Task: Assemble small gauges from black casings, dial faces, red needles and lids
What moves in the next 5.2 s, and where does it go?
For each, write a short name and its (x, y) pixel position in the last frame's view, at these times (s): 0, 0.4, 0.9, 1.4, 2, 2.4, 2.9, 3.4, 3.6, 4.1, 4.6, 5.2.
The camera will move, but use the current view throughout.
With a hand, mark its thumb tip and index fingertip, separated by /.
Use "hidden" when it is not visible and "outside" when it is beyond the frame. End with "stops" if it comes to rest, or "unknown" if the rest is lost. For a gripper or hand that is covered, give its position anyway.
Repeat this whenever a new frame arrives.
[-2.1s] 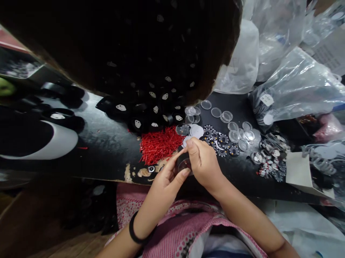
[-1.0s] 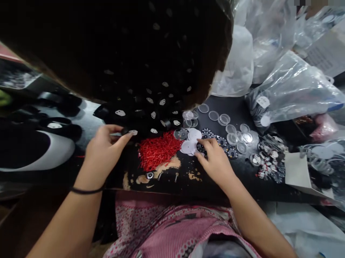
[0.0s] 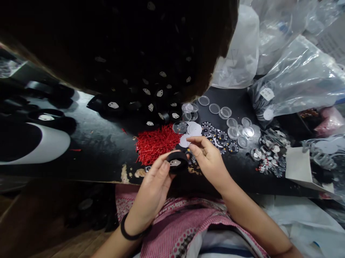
black gauge casing: (177, 162) (176, 155) (179, 159) (178, 162) (147, 152) (156, 155) (128, 160) (123, 158) (152, 162) (150, 157) (161, 159) (167, 154)
printed dial face: (193, 161) (180, 155) (182, 160) (181, 165) (153, 150) (160, 155) (136, 160) (128, 157) (157, 162) (156, 156) (165, 158) (172, 155)
left hand: (168, 160)/(175, 153) (172, 155)/(175, 146) (177, 160)/(179, 150) (181, 164)/(179, 155) (150, 151)/(151, 145) (160, 154)/(164, 150) (132, 160)/(135, 153) (124, 161)/(121, 152) (156, 160)/(159, 154) (156, 156)/(160, 150) (163, 157)/(166, 151) (172, 157)/(172, 148)
right hand: (189, 147)/(186, 143) (186, 150)/(184, 152) (183, 153)/(189, 157) (183, 160)/(188, 158) (172, 146)/(175, 145) (173, 153)/(179, 155) (177, 157)/(177, 158) (188, 148)/(184, 148) (181, 148)/(181, 147) (187, 152)/(187, 154) (176, 153)/(179, 155) (176, 156)/(177, 161)

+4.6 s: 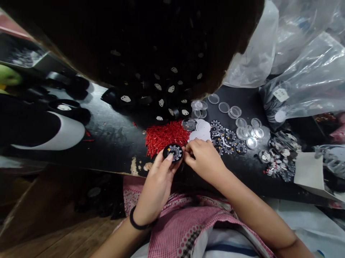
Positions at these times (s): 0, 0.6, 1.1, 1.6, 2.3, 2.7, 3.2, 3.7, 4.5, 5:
black gauge casing: (173, 153) (179, 150) (177, 153) (178, 155) (182, 155) (183, 154) (183, 147) (197, 149) (197, 154) (185, 163)
printed dial face: (174, 153) (181, 150) (180, 155) (182, 156) (184, 158) (185, 155) (191, 152) (198, 150) hidden hidden
red gauge needle: hidden (181, 152) (180, 157) (181, 158) (184, 160) (186, 155) (193, 152) (199, 150) hidden hidden
clear round lid: hidden hidden hidden hidden hidden hidden hidden (253, 130) (198, 156) (184, 165)
left hand: (172, 152)/(174, 147) (181, 153)/(181, 143) (180, 158)/(178, 151) (180, 161)/(178, 152) (183, 162)/(183, 150) (182, 158)/(181, 146) (189, 163)/(188, 150) (198, 150)/(200, 145) (203, 157)/(201, 145) (191, 162)/(192, 151)
right hand: (184, 150)/(186, 152) (185, 152)/(186, 157) (186, 157)/(189, 165) (185, 161)/(193, 171) (188, 162)/(195, 171) (194, 157)/(188, 153) (192, 151)/(190, 149) (239, 132)/(241, 127) (203, 139)/(201, 149) (181, 146)/(191, 155)

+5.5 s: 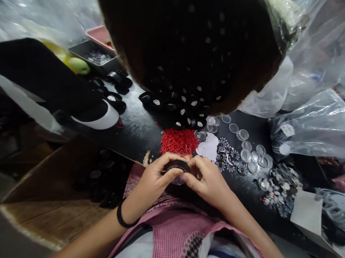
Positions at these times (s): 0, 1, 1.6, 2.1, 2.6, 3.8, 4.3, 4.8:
black gauge casing: (176, 168) (160, 180) hidden hidden hidden hidden hidden hidden
black gauge casing: hidden hidden hidden (187, 123) (187, 123) (188, 165) (189, 157) (196, 156)
left hand: (183, 166)/(185, 165) (153, 161)/(154, 177) (167, 88)/(166, 90) (179, 112)/(177, 105) (164, 139)/(158, 127) (182, 154)/(190, 159) (183, 149)/(194, 152) (190, 154)/(196, 150)
right hand: (179, 175)/(191, 175) (158, 189)/(171, 192) (200, 180)/(198, 186) (246, 151)/(260, 148) (234, 143)/(235, 135) (206, 163)/(208, 153) (215, 158)/(216, 159) (209, 160)/(207, 161)

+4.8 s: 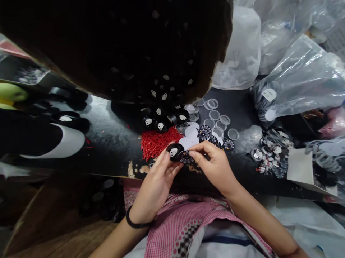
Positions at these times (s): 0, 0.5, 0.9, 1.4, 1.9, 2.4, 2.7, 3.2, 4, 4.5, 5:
black gauge casing: (175, 152) (180, 160) (152, 163) (157, 160) (172, 153) (174, 155) (171, 158) (177, 155) (188, 157) (182, 164) hidden
printed dial face: (187, 157) (183, 162) (153, 162) (158, 159) (173, 152) (176, 155) hidden hidden (188, 157) hidden hidden
red gauge needle: hidden hidden hidden hidden (173, 156) (175, 158) hidden hidden (188, 156) hidden hidden
clear round lid: hidden hidden hidden hidden hidden hidden hidden hidden (224, 136) (183, 165) hidden
left hand: (169, 151)/(175, 145) (183, 164)/(182, 152) (156, 164)/(155, 156) (157, 160)/(162, 155) (172, 155)/(170, 148) (177, 159)/(174, 152) (177, 165)/(173, 156) (172, 160)/(173, 150) (182, 153)/(189, 152) (189, 164)/(189, 153) (116, 185)/(117, 172)
right hand: (190, 151)/(187, 153) (184, 158)/(191, 156) (176, 158)/(175, 160) (172, 157)/(174, 160) (176, 157)/(177, 161) (181, 157)/(183, 163) (180, 162)/(185, 170) (179, 158)/(179, 159) (222, 139)/(220, 132) (182, 147)/(186, 156) (173, 154)/(174, 160)

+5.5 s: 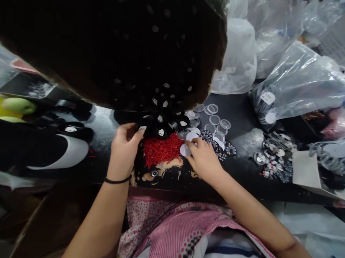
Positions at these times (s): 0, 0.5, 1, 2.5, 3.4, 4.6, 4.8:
black gauge casing: (138, 131) (171, 154) (177, 155) (149, 175) (167, 167) (156, 159) (175, 158)
printed dial face: (185, 150) (187, 150) (187, 152) (150, 174) (168, 167) (157, 159) (176, 157)
left hand: (143, 129)/(138, 125) (162, 150)/(173, 146) (172, 154)/(177, 147) (152, 175)/(149, 168) (165, 166)/(167, 159) (162, 160)/(162, 151) (174, 160)/(174, 151)
right hand: (188, 154)/(185, 143) (193, 150)/(189, 149) (190, 151)/(192, 153) (185, 162)/(183, 161) (181, 165)/(182, 166) (180, 162)/(181, 166) (179, 162)/(180, 167)

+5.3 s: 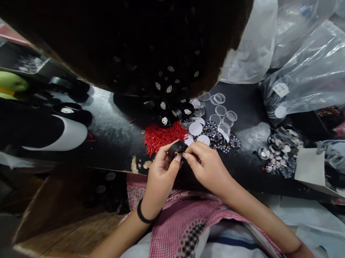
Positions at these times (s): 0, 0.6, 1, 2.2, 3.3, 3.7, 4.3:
black gauge casing: (177, 150) (180, 147) (189, 149) (195, 146) hidden hidden hidden
black gauge casing: (164, 120) (164, 120) (164, 120) (164, 120) (164, 120) (151, 128) (177, 142)
printed dial face: (180, 152) (186, 150) (190, 149) (196, 146) hidden hidden hidden
printed dial face: hidden hidden hidden hidden (197, 128) (197, 128) (194, 143)
red gauge needle: (180, 154) hidden hidden (196, 146) hidden hidden hidden
left hand: (180, 154)/(179, 147) (177, 152)/(177, 141) (189, 149)/(193, 149) (188, 143)/(196, 144) (160, 128)/(153, 115) (151, 127)/(150, 120) (167, 136)/(180, 131)
right hand: (185, 154)/(188, 162) (185, 150)/(183, 151) (192, 150)/(191, 151) (213, 137)/(206, 129) (174, 163)/(174, 165) (197, 130)/(198, 122) (194, 143)/(190, 140)

